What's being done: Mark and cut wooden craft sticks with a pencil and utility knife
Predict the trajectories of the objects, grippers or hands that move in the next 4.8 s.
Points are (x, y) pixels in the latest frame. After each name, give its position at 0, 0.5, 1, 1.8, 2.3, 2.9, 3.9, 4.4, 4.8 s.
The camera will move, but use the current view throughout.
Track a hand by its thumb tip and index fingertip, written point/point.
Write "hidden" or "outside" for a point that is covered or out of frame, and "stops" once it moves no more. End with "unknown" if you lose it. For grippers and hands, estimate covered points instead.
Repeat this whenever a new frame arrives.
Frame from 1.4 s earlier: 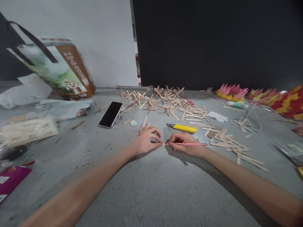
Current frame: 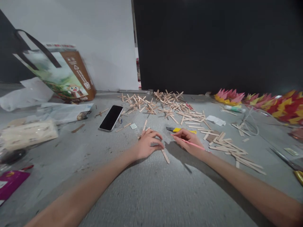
red-pink pencil: (188, 143) (181, 149) stops
yellow utility knife: (181, 131) (178, 131) (184, 125) (180, 149) (181, 147) (180, 148) (169, 149) (182, 148) (193, 148)
wooden craft stick: (165, 156) (165, 154) (169, 152) (170, 153) (170, 152) (170, 152) (165, 151) (170, 140) (173, 131)
left hand: (164, 147)/(164, 149) (161, 145)/(164, 146) (163, 148)/(158, 149) (164, 148)/(158, 149) (163, 149)/(158, 149) (163, 148)/(158, 149) (155, 134)/(155, 136) (146, 128)/(147, 127) (168, 146)/(169, 131)
right hand: (174, 137)/(173, 138) (180, 130)/(177, 125) (187, 129)/(184, 127) (177, 150)/(175, 154) (176, 148)/(177, 152) (178, 148)/(178, 153) (179, 151)/(181, 158) unknown

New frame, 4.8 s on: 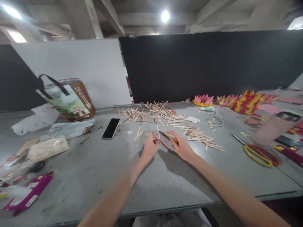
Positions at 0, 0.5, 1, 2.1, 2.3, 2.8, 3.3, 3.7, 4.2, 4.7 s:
yellow utility knife: (169, 138) (166, 144) (167, 146) (166, 147) (165, 147) (165, 146) (158, 137) (158, 136) stops
wooden craft stick: (158, 131) (154, 135) (156, 137) (155, 137) (154, 136) (155, 137) (147, 132) (146, 130) (146, 131) (147, 129)
left hand: (157, 142)/(156, 131) (158, 143)/(158, 136) (157, 145)/(158, 137) (156, 144)/(158, 137) (156, 144)/(157, 137) (156, 144)/(158, 138) (149, 135)/(150, 129) (148, 135)/(149, 133) (148, 134)/(148, 134) (145, 137)/(148, 129)
right hand: (170, 138)/(166, 134) (167, 146)/(162, 142) (168, 147)/(163, 145) (168, 149)/(163, 146) (168, 149)/(162, 145) (167, 148)/(162, 145) (162, 139)/(155, 134) (161, 140)/(155, 134) (161, 140)/(155, 135) (162, 139)/(156, 132)

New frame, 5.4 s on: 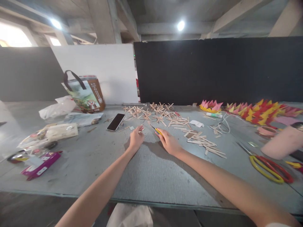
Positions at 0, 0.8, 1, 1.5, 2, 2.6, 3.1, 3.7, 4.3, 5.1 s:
yellow utility knife: (158, 131) (158, 131) (159, 131) (159, 132) (158, 133) (158, 134) stops
wooden craft stick: (141, 131) (141, 131) (140, 130) (141, 131) (142, 131) (148, 127) (147, 126) (147, 129) (147, 130) (146, 131)
left hand: (141, 135)/(144, 126) (140, 135)/(142, 127) (139, 136)/(142, 127) (139, 136)/(141, 127) (141, 135)/(144, 126) (146, 135)/(148, 124) (149, 135)/(149, 127) (148, 136)/(150, 129) (147, 137)/(148, 131) (148, 134)/(148, 130)
right hand: (160, 136)/(156, 129) (160, 135)/(156, 129) (161, 136)/(156, 129) (160, 136)/(156, 129) (159, 136)/(155, 130) (159, 137)/(153, 131) (159, 139)/(152, 132) stops

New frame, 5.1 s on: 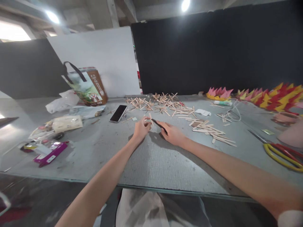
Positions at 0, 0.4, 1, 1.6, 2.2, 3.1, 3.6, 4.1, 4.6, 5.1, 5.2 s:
yellow utility knife: (160, 125) (159, 125) (159, 126) (164, 128) (163, 134) (162, 136) (164, 136) (163, 136) (169, 126) (166, 127) (165, 128)
wooden craft stick: (148, 121) (150, 120) (151, 121) (160, 137) (163, 141) (163, 141) (163, 141) (163, 140) (157, 118) (155, 119) (154, 119)
left hand: (150, 124)/(151, 120) (148, 124)/(151, 121) (147, 124)/(151, 121) (137, 123)/(137, 115) (138, 123)/(141, 118) (138, 123)/(141, 120) (138, 123)/(142, 120) (138, 123)/(142, 120) (138, 122)/(142, 119) (149, 125)/(151, 116) (153, 127)/(155, 116)
right hand: (162, 130)/(156, 122) (162, 130)/(156, 122) (162, 130)/(156, 122) (167, 130)/(162, 132) (165, 133)/(164, 137) (165, 135)/(164, 138) (166, 136)/(166, 138) (163, 142)/(166, 138) (168, 129)/(163, 123) stops

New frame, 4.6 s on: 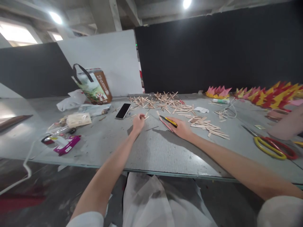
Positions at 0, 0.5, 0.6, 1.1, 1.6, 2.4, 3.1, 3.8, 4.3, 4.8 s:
yellow utility knife: (169, 121) (167, 122) (166, 123) (164, 126) stops
left hand: (141, 118)/(145, 116) (151, 121)/(153, 113) (155, 122)/(156, 113) (158, 122)/(159, 118) (157, 123)/(159, 119) (156, 122)/(159, 117) (156, 121)/(159, 116) (156, 121)/(157, 116) (156, 121)/(157, 120) (156, 121)/(156, 120)
right hand: (168, 124)/(164, 119) (167, 125)/(164, 117) (167, 126)/(162, 118) (166, 129)/(160, 122) stops

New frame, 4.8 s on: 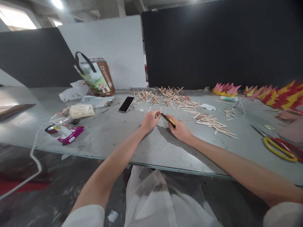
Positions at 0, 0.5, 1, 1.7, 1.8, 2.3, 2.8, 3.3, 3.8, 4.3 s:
left hand: (160, 115)/(161, 114) (160, 116)/(161, 114) (160, 116)/(161, 114) (160, 115)/(161, 113) (160, 115)/(161, 113) (160, 114)/(160, 113) (159, 114)/(159, 108) (160, 116)/(162, 108) (160, 118)/(162, 112) (159, 116)/(162, 110)

